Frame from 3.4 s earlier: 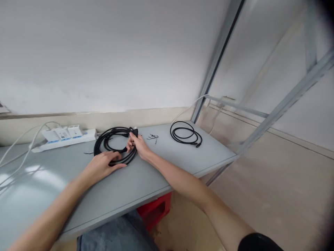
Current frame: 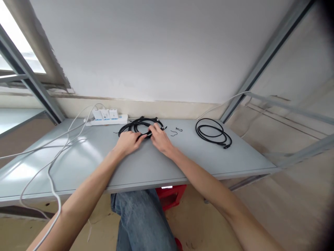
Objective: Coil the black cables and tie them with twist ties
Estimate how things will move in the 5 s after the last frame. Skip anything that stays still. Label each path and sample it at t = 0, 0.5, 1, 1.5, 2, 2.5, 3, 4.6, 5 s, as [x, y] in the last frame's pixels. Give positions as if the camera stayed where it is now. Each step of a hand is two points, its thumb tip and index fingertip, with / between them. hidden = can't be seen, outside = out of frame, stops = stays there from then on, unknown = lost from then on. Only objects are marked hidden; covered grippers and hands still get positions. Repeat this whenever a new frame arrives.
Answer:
left hand: [145, 135]/[139, 140] [145, 136]/[142, 137] [143, 133]/[141, 141] [143, 135]/[141, 140] [146, 138]/[145, 139] [148, 137]/[143, 140] [146, 139]/[146, 140] [141, 142]/[141, 144] [143, 139]/[149, 139]
right hand: [154, 135]/[147, 132] [147, 134]/[146, 131] [146, 134]/[146, 133] [146, 132]/[147, 138] [145, 133]/[145, 129] [146, 134]/[145, 134] [148, 137]/[151, 140] unknown

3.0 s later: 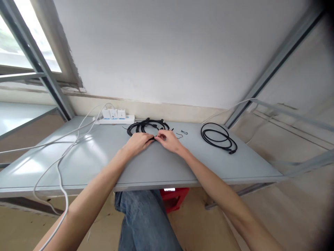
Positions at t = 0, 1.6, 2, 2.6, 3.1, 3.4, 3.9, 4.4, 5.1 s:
coiled black cable: [146, 130] [144, 130] [145, 130] [145, 129] [142, 129] [141, 129] stops
black twist tie: [155, 137] hidden [151, 137] [152, 134] [149, 132] [147, 131] [144, 129] hidden hidden
left hand: [153, 140]/[152, 140] [148, 142]/[147, 144] [150, 140]/[156, 139] [149, 138]/[153, 133] [146, 135]/[147, 136] [145, 134]/[148, 134] [141, 131]/[145, 128] [144, 136]/[148, 136] [145, 133]/[147, 133]

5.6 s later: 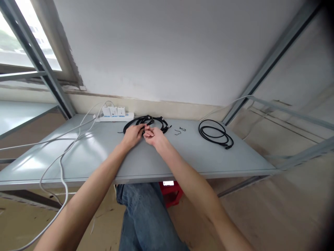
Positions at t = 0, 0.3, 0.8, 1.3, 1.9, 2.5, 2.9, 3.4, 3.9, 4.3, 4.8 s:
coiled black cable: [139, 126] [138, 125] [139, 126] [139, 126] [141, 124] [125, 110] [119, 114] [117, 89] [143, 123] stops
coiled black cable: [215, 133] [215, 133] [215, 133] [215, 133] [215, 133] [215, 133] [215, 133] [215, 133] [215, 133] [215, 133] [229, 125]
black twist tie: hidden [143, 127] hidden hidden [147, 125] [114, 107] [100, 111] [105, 87] hidden hidden hidden
left hand: [144, 129]/[146, 129] [142, 129]/[144, 129] [141, 130]/[143, 132] [145, 130]/[145, 131] [143, 128]/[147, 125] [119, 110]/[118, 116] [106, 110]/[107, 117] [108, 93]/[109, 100] [153, 132]/[150, 132] [155, 136]/[153, 133] [156, 134]/[154, 132]

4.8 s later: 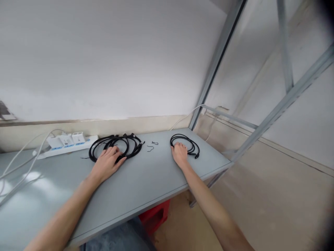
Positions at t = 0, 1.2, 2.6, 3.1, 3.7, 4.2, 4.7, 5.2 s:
coiled black cable: [185, 145] [113, 147] [113, 156] [110, 144] [112, 153] [116, 147] [114, 149] [120, 151]
left hand: [125, 158]/[123, 155] [106, 142]/[105, 147] [103, 166]/[97, 180] [101, 156]/[93, 167] [110, 171]/[111, 171] [125, 157]/[118, 161] [127, 160]/[119, 166] [123, 169]/[113, 171]
right hand: [172, 147]/[175, 147] [128, 124]/[135, 136] [123, 156]/[137, 156] [127, 146]/[131, 151] [130, 156]/[122, 157] [157, 141]/[158, 143] stops

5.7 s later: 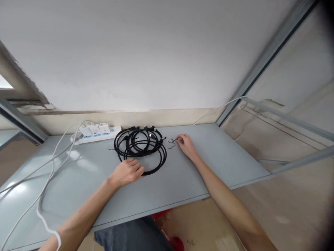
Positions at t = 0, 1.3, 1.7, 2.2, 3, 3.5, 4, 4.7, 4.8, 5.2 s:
coiled black cable: [146, 155] [135, 153] [135, 153] [131, 136] [137, 149] [136, 149] [136, 154] [134, 152] stops
black twist tie: [175, 140] hidden hidden hidden [154, 155] [152, 156] [151, 158] [150, 160] [147, 161] [145, 163]
left hand: [145, 172]/[137, 174] [135, 169]/[127, 171] [117, 164]/[113, 168] [112, 141]/[116, 142] [141, 157]/[138, 156] [136, 161]/[133, 157] [144, 162]/[136, 160] [145, 165]/[139, 159] [145, 165]/[140, 159] [139, 165]/[138, 159]
right hand: [176, 140]/[176, 140] [146, 161]/[146, 163] [148, 154]/[151, 156] [149, 146]/[139, 148] [152, 146]/[151, 149] [150, 149]/[147, 149] [151, 150]/[146, 149] [148, 150]/[150, 151] [146, 151]/[147, 152] [146, 152]/[144, 154]

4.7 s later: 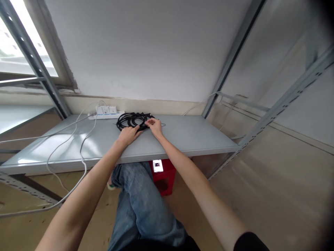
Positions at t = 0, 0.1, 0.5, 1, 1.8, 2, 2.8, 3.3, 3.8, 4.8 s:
black twist tie: [145, 123] [143, 124] [142, 124] [142, 123] [140, 126] [140, 126] [140, 125] [139, 125] [139, 126] hidden
right hand: [144, 121]/[146, 123] [143, 122]/[144, 124] [143, 122]/[141, 123] [142, 123]/[143, 119] [141, 125]/[141, 127] [143, 124]/[140, 128] [143, 125]/[139, 125] [141, 126]/[136, 124] [139, 125]/[138, 127] [139, 127]/[141, 128]

